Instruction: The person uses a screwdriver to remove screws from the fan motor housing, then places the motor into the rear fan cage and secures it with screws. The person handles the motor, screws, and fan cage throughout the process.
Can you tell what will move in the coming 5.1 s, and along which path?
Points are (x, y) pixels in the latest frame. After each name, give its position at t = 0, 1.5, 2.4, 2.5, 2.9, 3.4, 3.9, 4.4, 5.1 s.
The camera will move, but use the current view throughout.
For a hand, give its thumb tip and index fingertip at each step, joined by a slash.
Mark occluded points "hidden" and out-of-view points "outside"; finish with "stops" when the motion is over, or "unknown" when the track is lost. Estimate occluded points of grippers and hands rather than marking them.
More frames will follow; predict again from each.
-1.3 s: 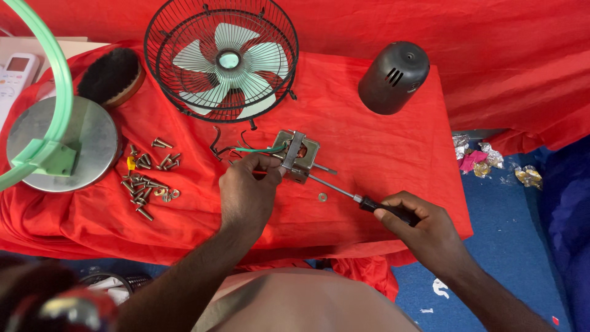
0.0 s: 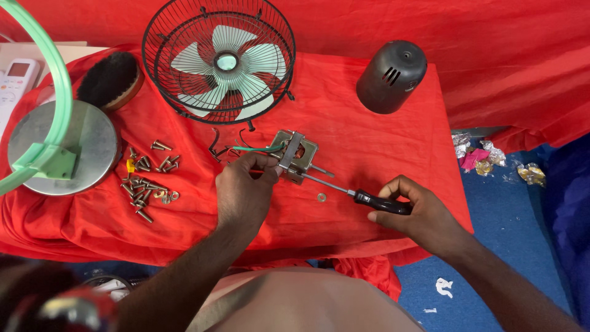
metal fan motor with wires: (293, 155) (294, 157) (296, 159) (296, 160) (294, 159) (296, 159) (294, 159) (289, 158) (268, 151)
black-handled screwdriver: (352, 193) (347, 199) (347, 204) (348, 201) (347, 199) (370, 199) (308, 142) (308, 136) (304, 119)
left hand: (279, 166)/(275, 166) (274, 168)/(272, 165) (275, 169)/(273, 167) (274, 170)/(273, 168) (273, 170)/(273, 169) (277, 170)/(274, 169) (278, 173)/(271, 177) (276, 159)/(274, 177) (238, 121)/(263, 120)
right hand: (370, 215)/(380, 205) (374, 217)/(371, 209) (363, 232)/(376, 217) (363, 221)/(375, 212) (361, 224)/(375, 213) (371, 233)/(394, 232) (299, 184)/(315, 136) (300, 158)/(305, 158) (283, 139)/(304, 152)

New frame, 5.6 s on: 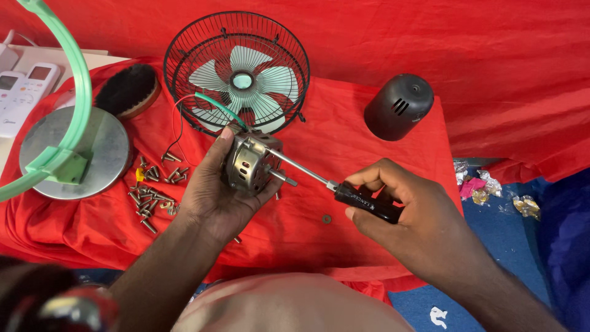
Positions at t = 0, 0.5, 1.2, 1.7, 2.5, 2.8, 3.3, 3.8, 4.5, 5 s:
black-handled screwdriver: (332, 186) (318, 186) (322, 185) (321, 189) (325, 184) (325, 185) (325, 186) (323, 182) (327, 175) (325, 176)
left hand: (226, 128)/(254, 133) (226, 135)/(249, 143) (231, 131)/(248, 140) (231, 138)/(252, 146) (233, 139)/(255, 148) (234, 139)/(255, 146) (234, 139)/(254, 145) (232, 138)/(253, 145) (228, 133)/(249, 143) (228, 135)/(248, 145)
right hand: (347, 211)/(345, 190) (333, 212)/(331, 188) (342, 219)/(348, 192) (341, 222)/(352, 194) (348, 211)/(356, 179) (349, 203)/(357, 187) (329, 208)/(345, 183) (349, 213)/(363, 177) (363, 200)/(371, 185) (356, 191)/(365, 185)

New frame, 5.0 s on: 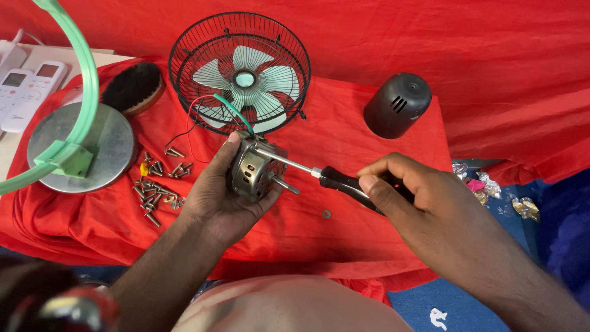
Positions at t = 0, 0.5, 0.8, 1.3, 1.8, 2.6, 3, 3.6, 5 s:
metal fan motor with wires: (256, 169) (257, 170) (256, 168) (257, 167) (256, 165) (257, 167) (260, 163) (265, 159) (264, 157)
black-handled screwdriver: (329, 177) (330, 180) (330, 178) (332, 178) (333, 174) (332, 178) (338, 172) stops
left hand: (232, 134)/(252, 145) (234, 135)/(255, 145) (234, 134)/(255, 144) (233, 133)/(255, 144) (231, 132)/(251, 142) (233, 131)/(253, 142) (236, 127)/(253, 137) (240, 123)/(258, 132) (240, 123)/(255, 129)
right hand: (360, 192)/(369, 186) (349, 208)/(364, 170) (363, 182)/(365, 180) (357, 208)/(374, 165) (359, 207)/(380, 150) (355, 212)/(367, 163) (359, 201)/(374, 166) (375, 196)/(383, 181) (382, 183)/(384, 171)

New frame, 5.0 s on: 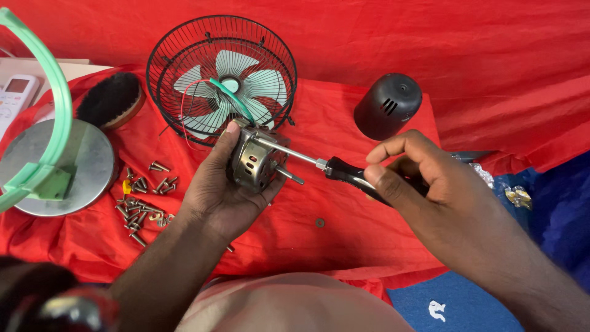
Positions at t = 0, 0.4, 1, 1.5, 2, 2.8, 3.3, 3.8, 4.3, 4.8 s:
right hand: (377, 176)/(378, 165) (367, 182)/(376, 159) (363, 197)/(375, 164) (354, 207)/(371, 155) (359, 198)/(373, 151) (358, 208)/(371, 152) (361, 206)/(372, 147) (362, 204)/(370, 144) (366, 201)/(374, 146) (366, 190)/(376, 149)

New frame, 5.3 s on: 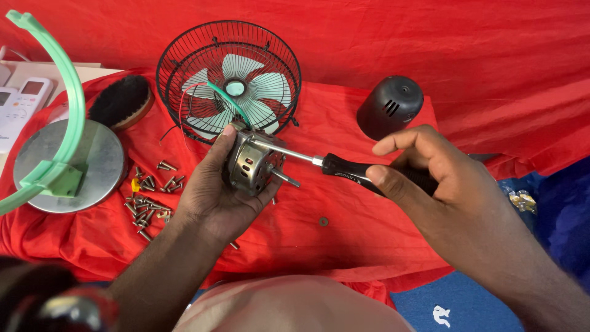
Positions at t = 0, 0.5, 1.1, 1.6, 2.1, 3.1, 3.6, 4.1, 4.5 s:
black-handled screwdriver: (338, 167) (338, 171) (337, 172) (338, 171) (336, 171) (328, 172) stops
left hand: (228, 128)/(246, 135) (230, 128)/(247, 134) (229, 130)/(248, 136) (229, 130)/(246, 136) (227, 130)/(245, 138) (216, 135)/(239, 141) (219, 136)/(240, 142) (213, 135)/(239, 140) (214, 133)/(240, 140)
right hand: (376, 177)/(386, 157) (371, 183)/(376, 157) (357, 206)/(373, 145) (359, 202)/(385, 134) (363, 203)/(376, 151) (360, 182)/(362, 154) (359, 192)/(364, 160) (356, 215)/(363, 157) (354, 195)/(361, 159)

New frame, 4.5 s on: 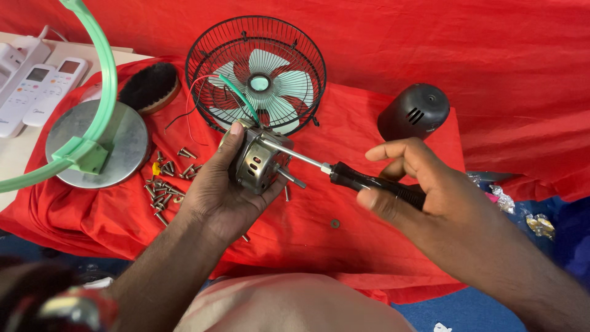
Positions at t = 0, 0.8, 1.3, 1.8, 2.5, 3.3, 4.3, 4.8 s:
black-handled screwdriver: (343, 174) (347, 174) (346, 176) (344, 175) (346, 171) (352, 170) (360, 176) (355, 178)
left hand: (232, 125)/(257, 133) (239, 124)/(258, 132) (240, 128)/(260, 133) (239, 126)/(261, 132) (240, 124)/(257, 131) (242, 128)/(259, 135) (255, 125)/(268, 130) (252, 120)/(270, 126)
right hand: (367, 199)/(377, 163) (372, 187)/(376, 161) (368, 201)/(381, 158) (362, 214)/(384, 153) (383, 176)/(383, 149) (379, 206)/(389, 145) (388, 206)/(397, 159) (386, 209)/(393, 168)

